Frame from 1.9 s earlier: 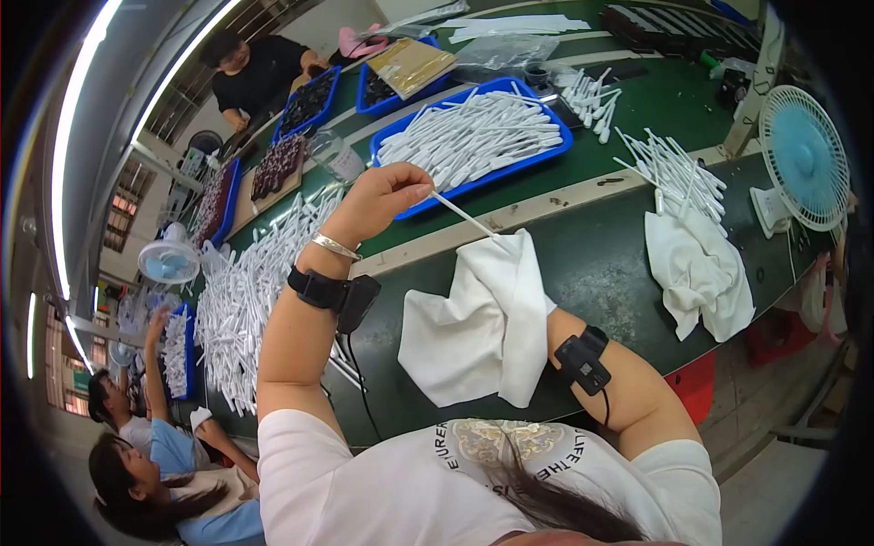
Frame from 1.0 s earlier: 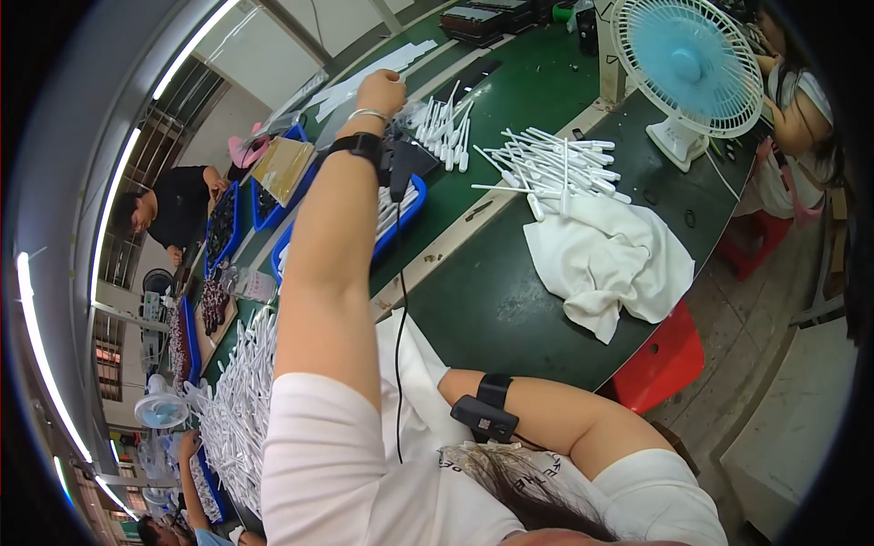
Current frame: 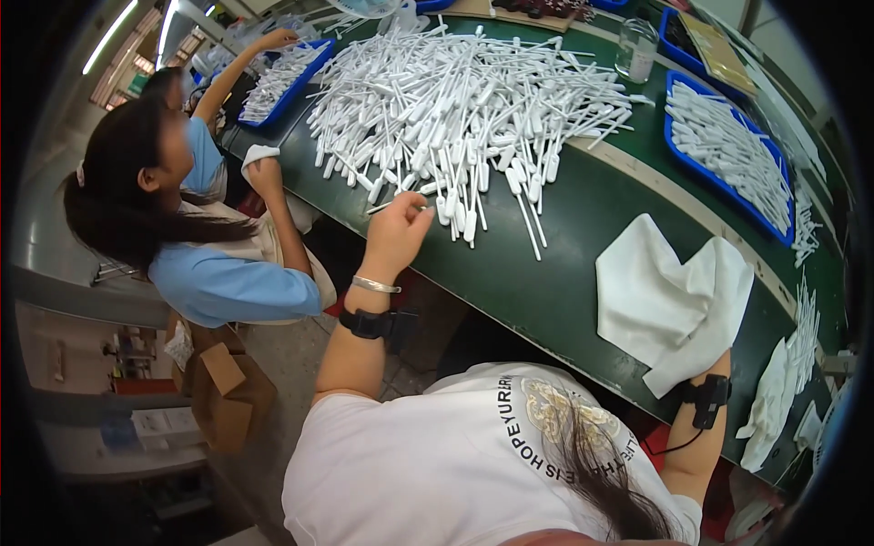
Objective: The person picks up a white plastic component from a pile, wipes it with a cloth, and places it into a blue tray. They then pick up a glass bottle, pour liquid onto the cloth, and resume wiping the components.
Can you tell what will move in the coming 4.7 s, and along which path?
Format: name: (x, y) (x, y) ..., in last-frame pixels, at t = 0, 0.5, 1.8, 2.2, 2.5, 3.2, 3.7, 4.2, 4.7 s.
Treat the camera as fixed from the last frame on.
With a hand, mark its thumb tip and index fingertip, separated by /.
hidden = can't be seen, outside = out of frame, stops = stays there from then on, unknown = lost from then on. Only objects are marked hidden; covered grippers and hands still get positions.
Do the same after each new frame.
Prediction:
white wiping cloth: (675, 303) (674, 299) (670, 304) (668, 303) (680, 299) (697, 295) (697, 295) (703, 295) (680, 299)
white plastic stick component: hidden hidden (683, 254) (689, 255) (704, 276) (695, 297) (686, 301) (708, 267) (724, 263)
left hand: (430, 212)/(424, 207) (452, 196)/(434, 205) (668, 283)/(664, 287) (670, 286)/(665, 289) (665, 310)/(658, 302) (672, 297)/(667, 311) (675, 295)/(667, 316) (683, 267)/(671, 276) (686, 297)/(675, 290)
right hand: (698, 317)/(701, 301) (707, 303)/(702, 289) (703, 264)/(689, 258) (661, 273)/(668, 254) (685, 282)/(697, 262) (737, 278)/(731, 257) (735, 277)/(748, 263) (769, 270)/(775, 258) (697, 292)/(703, 278)

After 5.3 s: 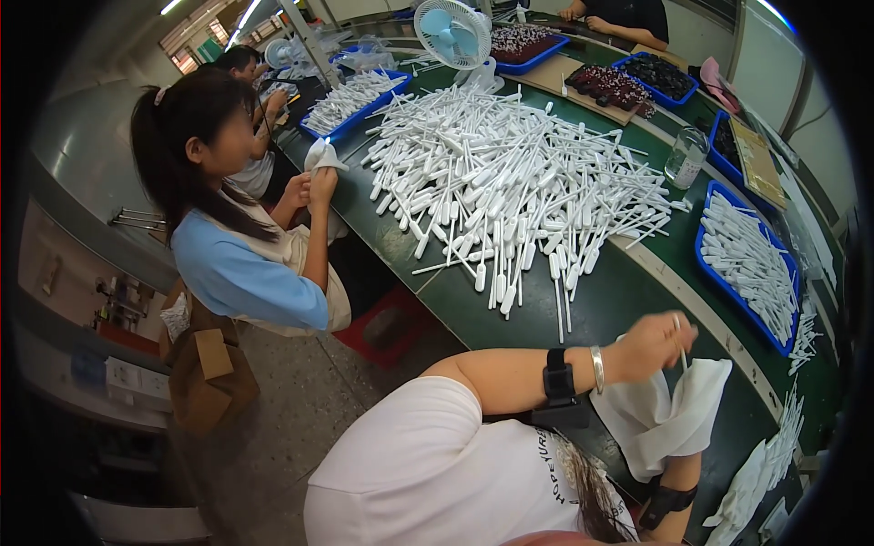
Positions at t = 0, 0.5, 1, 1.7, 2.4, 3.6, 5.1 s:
white wiping cloth: (662, 407) (665, 422) (681, 412) (689, 409) (675, 396) (666, 401) (672, 389)
white plastic stick component: (684, 358) (688, 363) (679, 346) (663, 374) hidden hidden hidden
left hand: (690, 341)/(684, 355) (687, 344)/(683, 356) (670, 311)/(673, 326) (647, 360)/(645, 360) (757, 257)/(753, 252) (422, 239)/(425, 227) (666, 371)/(665, 376)
right hand: (693, 374)/(695, 369) (679, 395)/(688, 387) (706, 375)/(703, 375) (712, 373)/(714, 361) (722, 362)/(719, 345) (734, 361)/(726, 349) (726, 360)/(716, 363)

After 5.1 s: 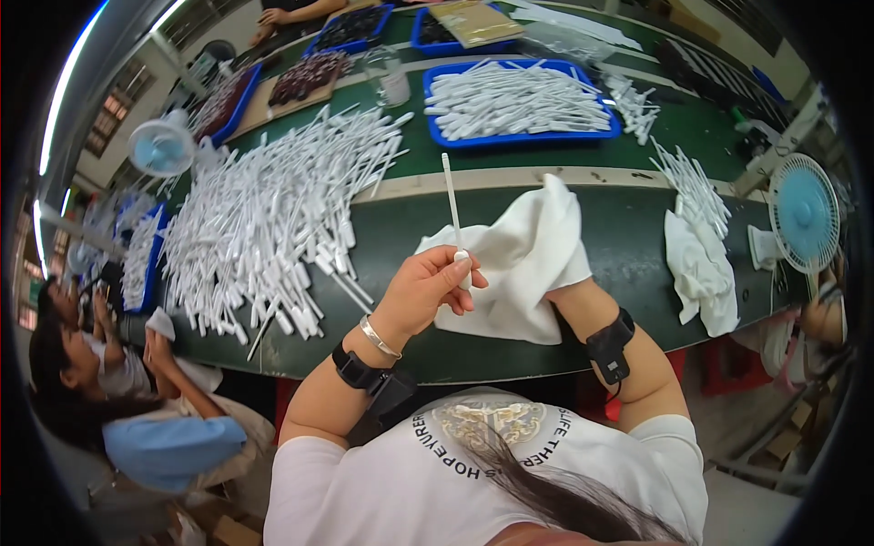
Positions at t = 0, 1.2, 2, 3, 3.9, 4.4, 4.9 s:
white wiping cloth: (516, 262) (493, 283) (507, 270) (518, 266) (501, 290) (501, 285) (508, 279)
white plastic stick component: (455, 218) (511, 249) (511, 273) (511, 230) (455, 258) (446, 255) (455, 249)
left hand: (467, 265)/(475, 267) (498, 284)/(494, 275) (491, 287)/(513, 298) (486, 266)/(496, 281) (431, 237)/(438, 248) (418, 233)/(425, 244) (417, 234)/(424, 236)
right hand: (543, 195)/(541, 204) (491, 270)/(490, 240) (545, 217)/(524, 208) (500, 266)/(499, 242) (475, 293)/(463, 263) (479, 280)/(473, 251) (492, 268)/(488, 235)

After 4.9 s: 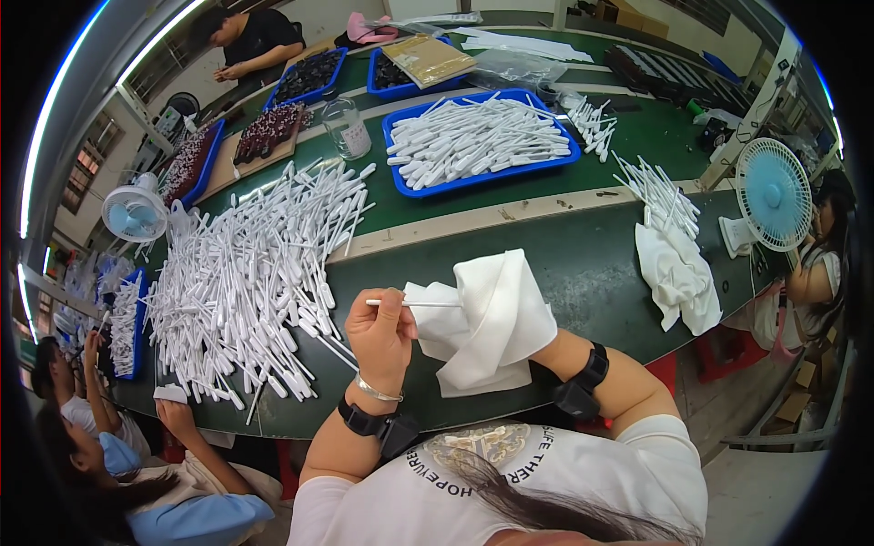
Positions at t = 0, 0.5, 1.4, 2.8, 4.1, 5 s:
white wiping cloth: (485, 325) (499, 320) (511, 311) (494, 326) (495, 311) (490, 306)
white plastic stick component: (430, 304) (457, 320) hidden hidden hidden hidden
white plastic stick component: hidden hidden hidden (299, 394) (484, 286) (494, 292)
left hand: (391, 295)/(399, 295) (422, 335)/(425, 338) (475, 129)/(462, 132) (301, 382)/(295, 389) (480, 328)/(484, 327) (474, 326)/(471, 317)
right hand: (468, 316)/(460, 286) (489, 296)/(486, 263) (499, 278)/(492, 264) (493, 300)/(483, 274) (486, 310)/(474, 280) (503, 278)/(504, 257)

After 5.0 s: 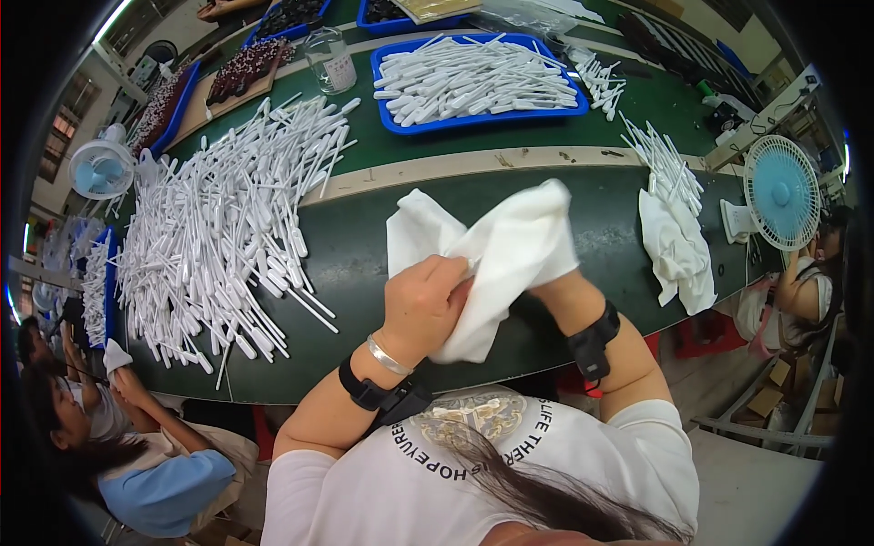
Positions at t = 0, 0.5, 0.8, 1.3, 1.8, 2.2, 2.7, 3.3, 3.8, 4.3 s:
white wiping cloth: (485, 259) (522, 241) (504, 258) (475, 289) (484, 272) (477, 295) (479, 294) (497, 241) (488, 250) (502, 236)
white plastic stick component: (492, 245) (498, 250) (491, 219) (431, 257) (420, 248) (426, 261) (438, 270) hidden hidden hidden
left hand: (465, 282)/(463, 271) (464, 270)/(468, 273) (460, 255)/(469, 263) (421, 238)/(426, 243) (372, 221)/(385, 225) (394, 239)/(402, 240) (406, 264)/(408, 261) (472, 61)/(469, 57) (364, 127)/(372, 114) (257, 358)/(257, 346)
right hand: (502, 229)/(504, 206) (556, 192)/(562, 169) (483, 235)/(471, 218) (450, 295)/(436, 258) (469, 251)/(460, 219) (465, 303)/(448, 264) (480, 249)/(460, 232) (551, 169)/(525, 162) (511, 195)/(500, 199) (585, 204)/(545, 174)

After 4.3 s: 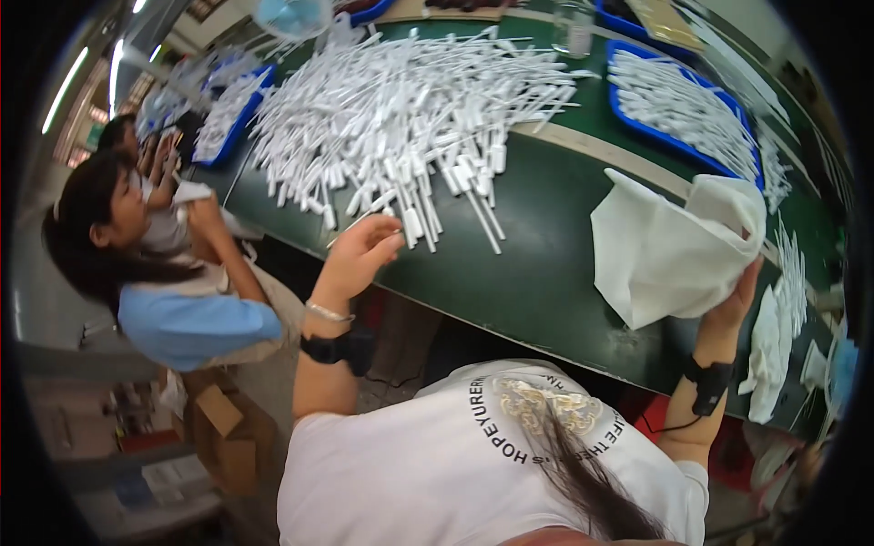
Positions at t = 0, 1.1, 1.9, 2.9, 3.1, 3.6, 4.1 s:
white wiping cloth: (676, 248) (624, 262) (636, 251) (629, 265) (624, 265) (625, 253) (665, 257)
white plastic stick component: hidden (433, 223) (632, 194) (645, 225) (649, 234) (647, 219) hidden
left hand: (397, 238)/(400, 228) (424, 213)/(432, 218) (614, 236)/(613, 243) (616, 267)/(625, 265) (618, 275)/(630, 265) (617, 271)/(623, 249) (616, 281)/(624, 266)
right hand: (748, 259)/(727, 219) (658, 266)/(648, 217) (659, 255)/(669, 211) (636, 268)/(643, 224) (629, 257)/(644, 219) (616, 257)/(632, 212) (705, 244)/(705, 215)

